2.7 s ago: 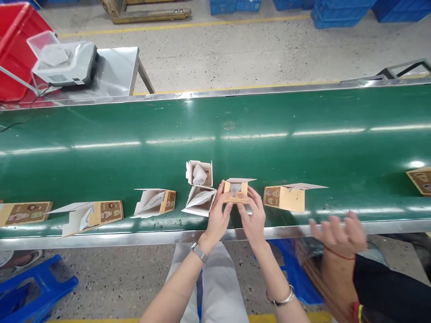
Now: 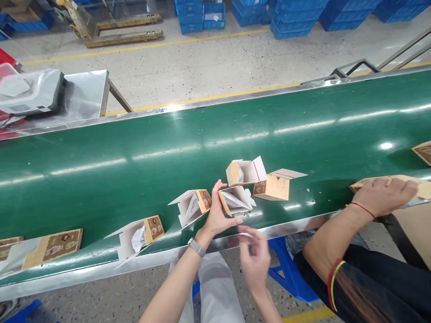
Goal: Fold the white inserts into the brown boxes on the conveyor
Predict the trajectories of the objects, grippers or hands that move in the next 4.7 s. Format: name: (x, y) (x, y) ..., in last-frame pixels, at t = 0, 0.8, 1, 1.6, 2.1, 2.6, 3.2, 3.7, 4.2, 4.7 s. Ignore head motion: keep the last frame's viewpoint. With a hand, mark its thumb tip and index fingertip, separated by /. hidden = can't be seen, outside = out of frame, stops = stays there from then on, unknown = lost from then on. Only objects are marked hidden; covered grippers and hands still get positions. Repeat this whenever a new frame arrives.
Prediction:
brown box with white insert: (236, 200) (250, 212) (258, 211) (283, 205) (304, 201) (328, 203) stops
brown box with white insert: (244, 171) (244, 171) (244, 171) (244, 171) (244, 171) (322, 155) (240, 180) (160, 205) stops
brown box with white insert: (192, 205) (192, 205) (192, 205) (192, 205) (192, 205) (192, 205) (192, 205) (273, 197) (299, 196) (229, 226)
left hand: (244, 225)/(221, 184) (238, 235)/(241, 217) (247, 226)/(251, 214) (260, 201)/(254, 187) (275, 199)/(263, 181) (252, 247)/(253, 247) (171, 225)/(167, 215) (193, 216)/(176, 207) (207, 258)/(209, 239) (221, 237)/(220, 224)
right hand: (243, 236)/(247, 225) (245, 226)/(258, 209) (253, 222)/(257, 210) (268, 198)/(271, 191) (288, 190)/(289, 181) (309, 152)/(317, 146) unknown

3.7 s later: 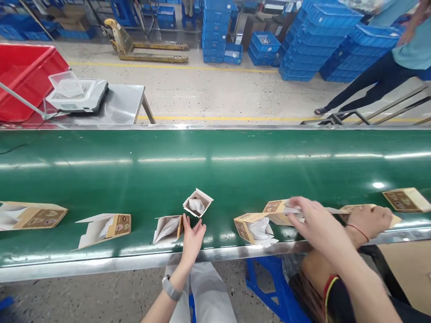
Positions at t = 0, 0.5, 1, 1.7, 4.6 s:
brown box with white insert: (283, 212) (310, 209) (243, 234) (261, 233) (334, 221)
brown box with white insert: (255, 229) (255, 229) (255, 229) (255, 229) (191, 261)
left hand: (205, 222)/(187, 212) (218, 261)/(220, 244) (229, 246)/(229, 233) (251, 247)/(255, 230) (185, 282)/(171, 251)
right hand: (276, 209)/(274, 207) (336, 257)/(321, 236) (251, 254)/(246, 245) (260, 243)/(257, 228) (239, 282)/(238, 256)

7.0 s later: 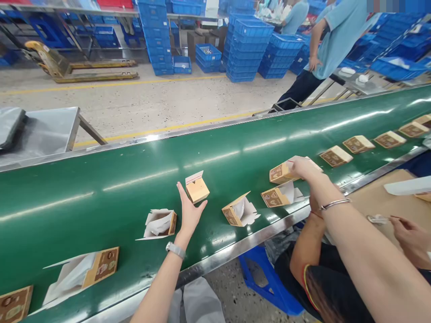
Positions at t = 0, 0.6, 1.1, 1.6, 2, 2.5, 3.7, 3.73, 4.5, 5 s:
brown box with white insert: (285, 171) (214, 239) (214, 243) (215, 244) (227, 235) (235, 230) (309, 180) stops
brown box with white insert: (197, 188) (298, 154) stops
brown box with white insert: (160, 223) (160, 223) (160, 223) (160, 223) (160, 223) (160, 223) (239, 210) (240, 210) (254, 199) (268, 193)
left hand: (207, 202)/(181, 184) (221, 260)/(210, 240) (212, 263)/(211, 243) (211, 249)/(214, 241) (224, 231)/(219, 219) (221, 223)/(216, 213) (232, 229)/(232, 212) (232, 230)/(233, 213) (244, 205)/(240, 192) (257, 192)/(253, 186)
right hand: (287, 156)/(288, 166) (246, 284)/(217, 273) (215, 266)/(225, 241) (220, 255)/(221, 242) (232, 232)/(236, 225) (240, 226)/(243, 218) (235, 225)/(245, 212) (235, 225)/(243, 211) (250, 204)/(256, 198) (261, 191)/(265, 190)

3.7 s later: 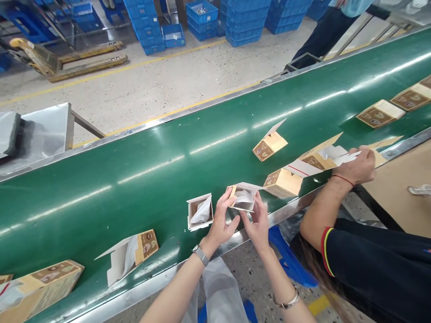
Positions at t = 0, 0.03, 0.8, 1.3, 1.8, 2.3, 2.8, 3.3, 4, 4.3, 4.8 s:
brown box with white insert: (244, 196) (245, 195) (262, 183) (277, 174) (299, 164) stops
brown box with white insert: (200, 212) (200, 212) (200, 212) (200, 212) (200, 212) (243, 188) (253, 184) (249, 175) (273, 165) (276, 162) (318, 145)
left hand: (238, 215)/(237, 197) (238, 215)/(238, 198) (251, 188)/(246, 175) (265, 173)/(260, 166) (244, 220)/(237, 204) (243, 206)/(240, 193) (246, 187)/(248, 187) (244, 184)/(245, 176) (265, 166)/(252, 157) (265, 166)/(258, 155) (253, 233)/(258, 221)
right hand: (241, 210)/(252, 195) (241, 210)/(250, 195) (257, 187)/(264, 179) (269, 172)/(274, 170) (262, 200)/(267, 183) (246, 203)/(250, 187) (256, 190)/(254, 178) (248, 192)/(254, 177) (271, 166)/(274, 166) (270, 164)/(273, 159) (285, 178)/(279, 170)

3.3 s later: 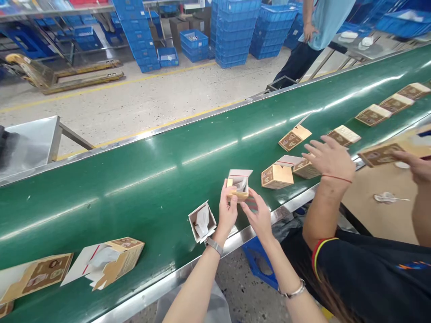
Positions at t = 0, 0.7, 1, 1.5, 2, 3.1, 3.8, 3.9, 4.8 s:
brown box with white insert: (238, 186) (260, 176) (263, 173) (294, 158) stops
brown box with white insert: (202, 221) (202, 221) (202, 221) (202, 221) (230, 213) (252, 195) (305, 165) stops
brown box with white insert: (111, 260) (111, 260) (111, 260) (111, 260) (111, 260) (111, 260) (210, 208) (208, 214) (211, 218)
left hand: (235, 195)/(237, 187) (255, 176)/(243, 168) (255, 177)/(248, 167) (246, 245)/(249, 232) (228, 230)/(227, 214) (247, 195)/(243, 188) (215, 235)/(204, 216) (208, 228)/(202, 212) (220, 231)/(221, 219)
right hand: (239, 203)/(245, 187) (260, 176)/(263, 177) (259, 174)/(263, 170) (273, 188)/(267, 181) (232, 229)/(237, 209) (251, 193)/(254, 189) (218, 226)/(222, 207) (216, 231)/(224, 212) (223, 230)/(229, 214)

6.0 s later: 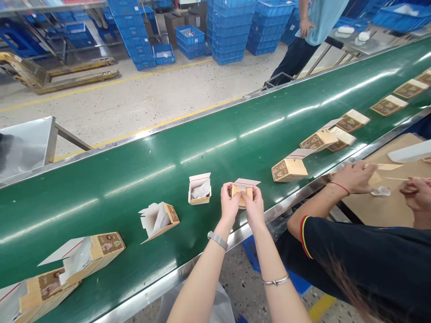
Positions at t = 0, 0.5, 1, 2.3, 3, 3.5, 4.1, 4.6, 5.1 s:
brown box with white insert: (242, 193) (283, 167) stops
brown box with white insert: (199, 189) (199, 189) (222, 209) (242, 191) (258, 183) stops
brown box with white insert: (160, 220) (160, 220) (160, 220) (160, 220) (224, 179) (233, 223) (243, 212) (246, 200) (260, 198)
left hand: (238, 193)/(235, 185) (217, 212)/(210, 202) (218, 223)/(215, 206) (242, 192)/(236, 182) (228, 212)/(216, 192) (223, 256)/(224, 239) (239, 226)/(241, 212) (245, 210)/(248, 208) (256, 200)/(250, 190)
right hand: (241, 190)/(246, 185) (241, 196)/(246, 182) (223, 220)/(229, 200) (246, 189)/(250, 185) (231, 188)/(234, 170) (229, 233)/(250, 204) (243, 227)/(251, 211) (252, 211)/(249, 209) (261, 199)/(267, 192)

